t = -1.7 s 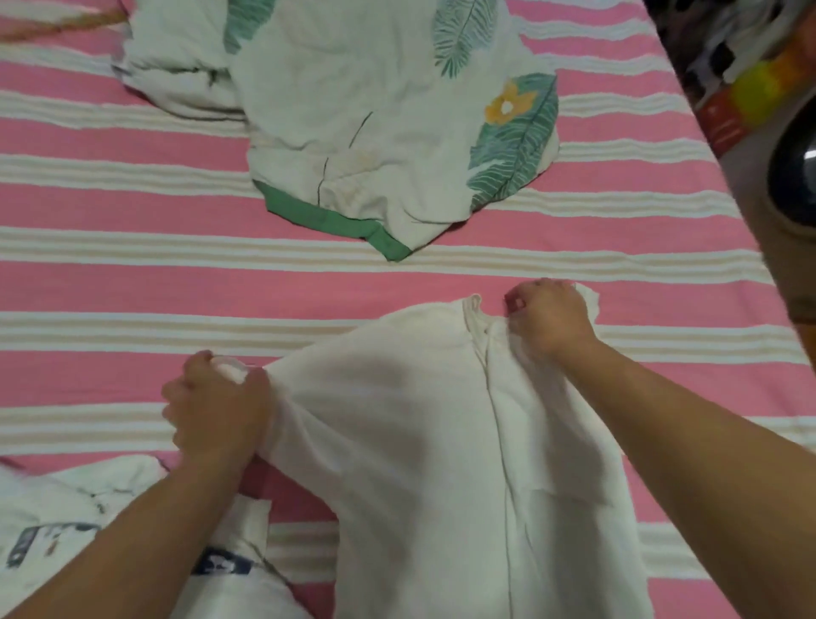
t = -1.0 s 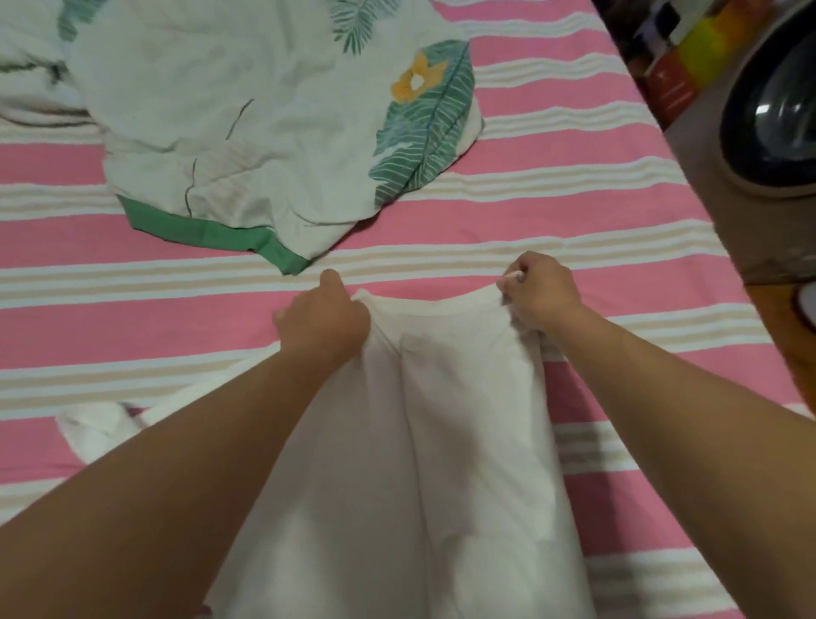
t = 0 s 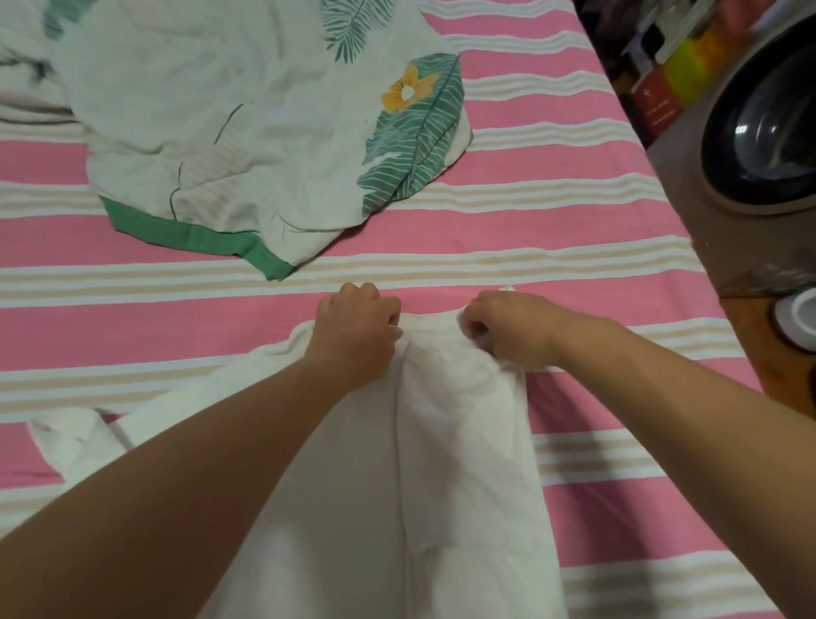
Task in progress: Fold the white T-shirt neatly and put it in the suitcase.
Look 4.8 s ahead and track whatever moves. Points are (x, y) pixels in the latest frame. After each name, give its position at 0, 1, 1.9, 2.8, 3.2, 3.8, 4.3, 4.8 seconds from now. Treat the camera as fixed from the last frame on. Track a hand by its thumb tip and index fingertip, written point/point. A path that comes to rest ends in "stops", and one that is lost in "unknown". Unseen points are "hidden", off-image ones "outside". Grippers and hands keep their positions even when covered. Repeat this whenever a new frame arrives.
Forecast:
plain white T-shirt: (383, 510) (380, 526) (383, 534) (425, 565) (370, 569) outside outside outside
left hand: (396, 318)/(389, 324) (384, 318)/(393, 312) (378, 365)/(356, 346) (486, 355)/(481, 325) (120, 545)/(58, 520) outside outside outside
right hand: (487, 339)/(475, 344) (495, 298)/(495, 298) (512, 284)/(507, 293) (529, 507)/(544, 490) (401, 425)/(421, 376) (115, 545)/(137, 512) (50, 491)/(82, 447) outside/(252, 614)

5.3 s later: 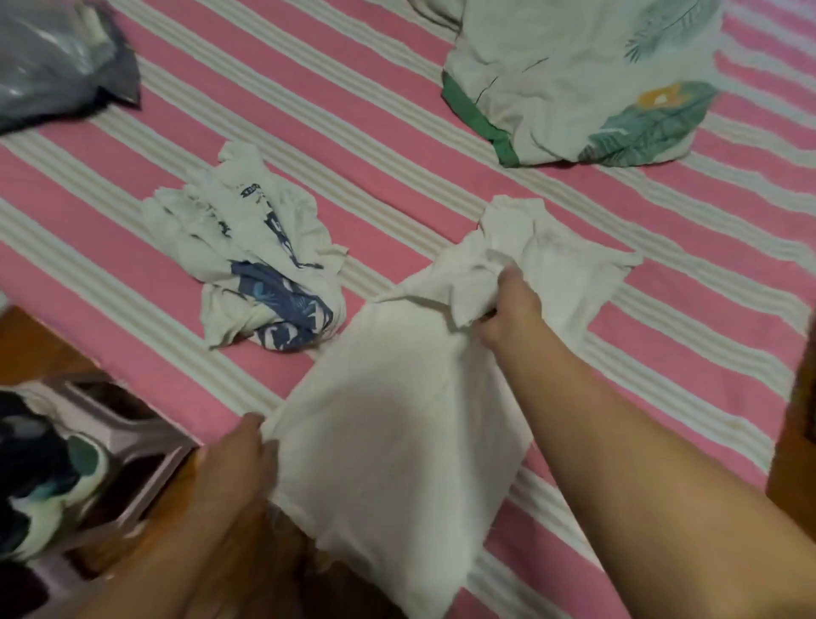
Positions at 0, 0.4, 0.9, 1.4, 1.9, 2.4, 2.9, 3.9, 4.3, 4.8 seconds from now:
plain white T-shirt: (446, 389) (509, 395) (506, 381) (508, 381) (506, 377) (509, 381) (509, 382) (497, 399) (500, 398) (506, 400)
left hand: (269, 446)/(263, 433) (416, 600)/(409, 578) outside/(472, 608) (361, 517)/(353, 535) (315, 573)/(329, 562) (310, 582)/(329, 558) (303, 557)/(299, 554) (305, 545)/(330, 530) (308, 541)/(326, 534) (415, 415)/(412, 419)
right hand: (494, 267)/(487, 272) (689, 281)/(670, 286) (648, 354)/(646, 355) (638, 367)/(641, 362) (649, 365)/(655, 361) (570, 385)/(581, 379) (546, 410)/(559, 422) (421, 563)/(428, 557) (429, 563)/(423, 564) (533, 597)/(527, 582)

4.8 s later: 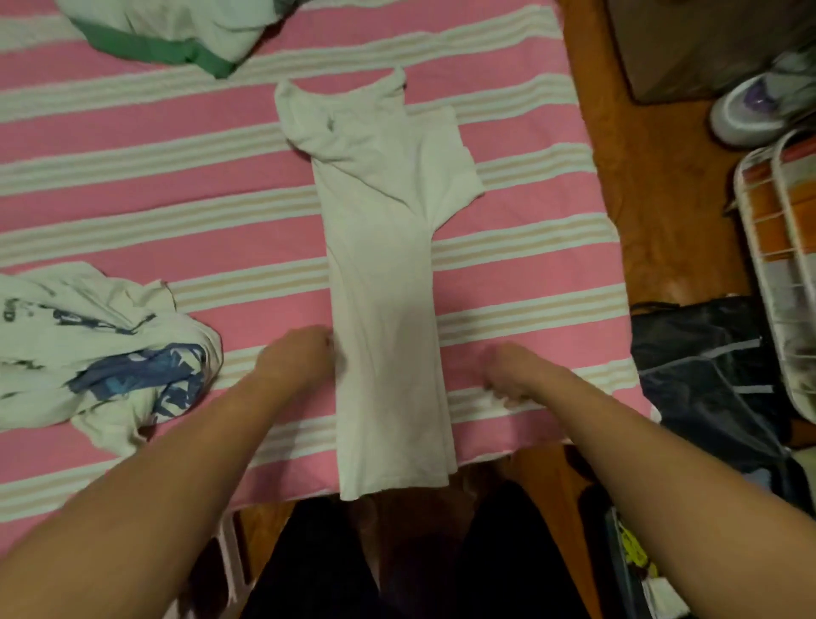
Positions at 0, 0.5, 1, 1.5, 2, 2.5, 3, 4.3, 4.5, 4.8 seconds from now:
plain white T-shirt: (383, 281) (381, 254) (383, 221) (374, 224) (377, 232) (374, 244) (384, 320) (401, 356) stops
left hand: (327, 352)/(329, 355) (335, 140)/(328, 108) (352, 109)/(343, 77) (319, 134)/(337, 154) (320, 113)/(296, 114) (317, 191)/(320, 165) (361, 232)/(364, 200) (381, 418)/(382, 428) (372, 424)/(373, 442) (359, 417)/(355, 424)
right hand: (494, 386)/(488, 380) (450, 139)/(458, 152) (488, 162)/(483, 165) (347, 171)/(353, 170) (395, 121)/(407, 94) (412, 180)/(410, 152) (384, 218)/(385, 194) (458, 396)/(457, 402) (456, 392)/(454, 399) (461, 375)/(471, 398)

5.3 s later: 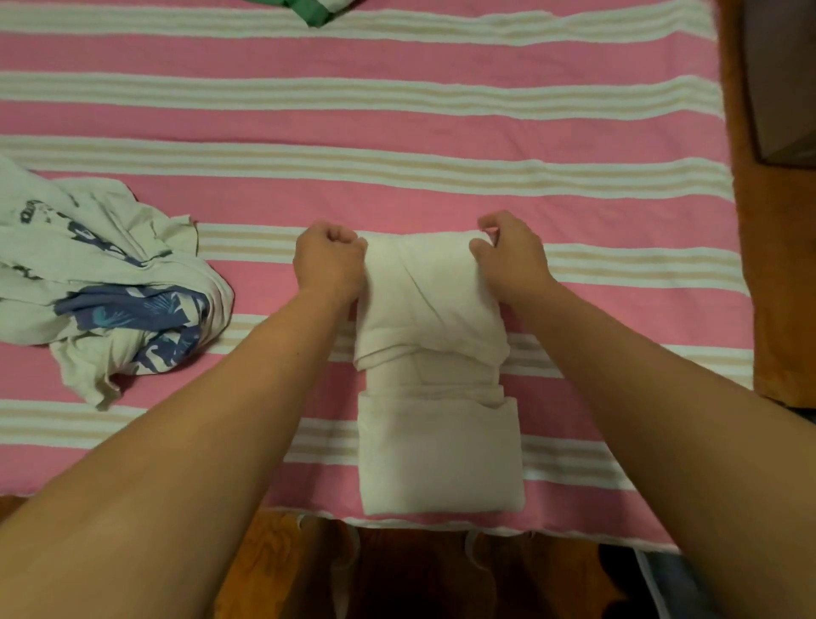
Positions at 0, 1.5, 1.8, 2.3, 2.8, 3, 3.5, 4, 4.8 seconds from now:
plain white T-shirt: (433, 370) (430, 297) (431, 283) (432, 288) outside outside outside outside outside
left hand: (359, 243)/(356, 241) (352, 240)/(340, 226) (422, 327)/(420, 288) (413, 278)/(380, 240) outside outside outside outside outside
right hand: (478, 239)/(481, 221) (491, 242)/(490, 221) (481, 287)/(493, 246) (444, 298)/(466, 247) outside outside outside outside outside

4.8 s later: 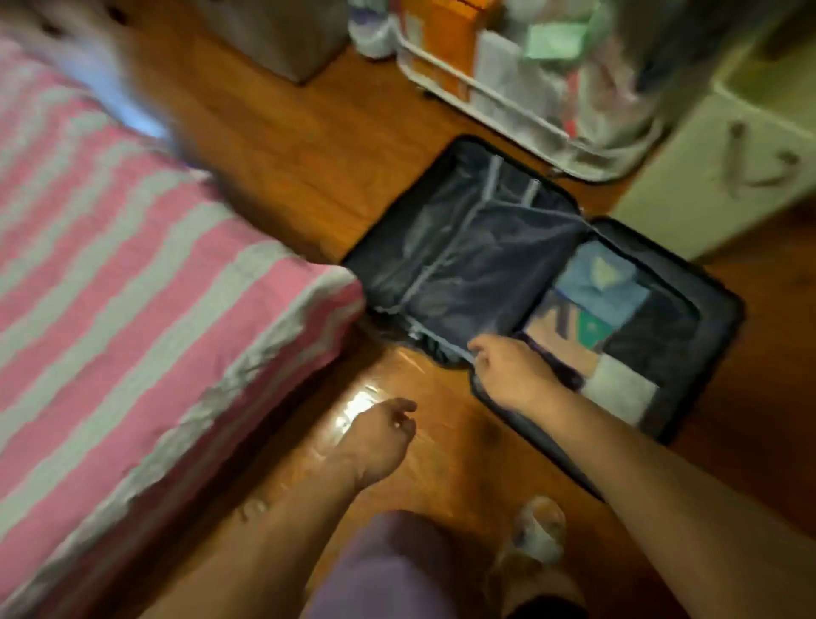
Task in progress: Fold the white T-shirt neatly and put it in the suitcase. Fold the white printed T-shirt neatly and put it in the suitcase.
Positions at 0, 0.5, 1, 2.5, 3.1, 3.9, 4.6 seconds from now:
left hand: (408, 420)/(417, 407) outside outside unknown
right hand: (477, 356)/(467, 348) outside outside unknown

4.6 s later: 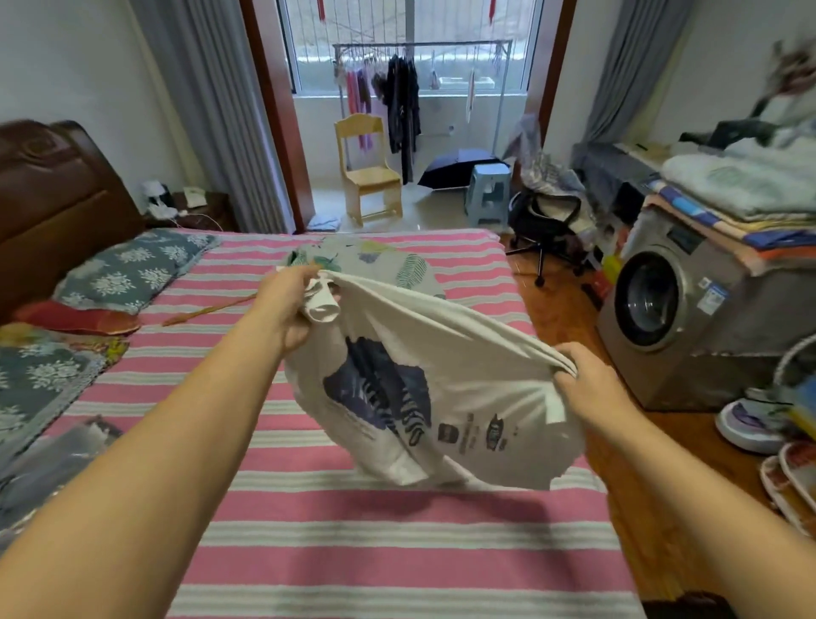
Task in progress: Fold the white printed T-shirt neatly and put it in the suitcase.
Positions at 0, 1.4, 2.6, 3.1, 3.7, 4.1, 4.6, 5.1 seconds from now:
white T-shirt with blue print: (427, 389) (422, 474) (345, 498) (367, 390) (394, 258) (415, 435) (413, 488) (413, 504)
left hand: (322, 277)/(323, 279) (389, 416)/(390, 419) (98, 550)/(114, 537) unknown
right hand: (559, 375)/(548, 365) (443, 389)/(441, 404) (539, 461)/(539, 464) unknown

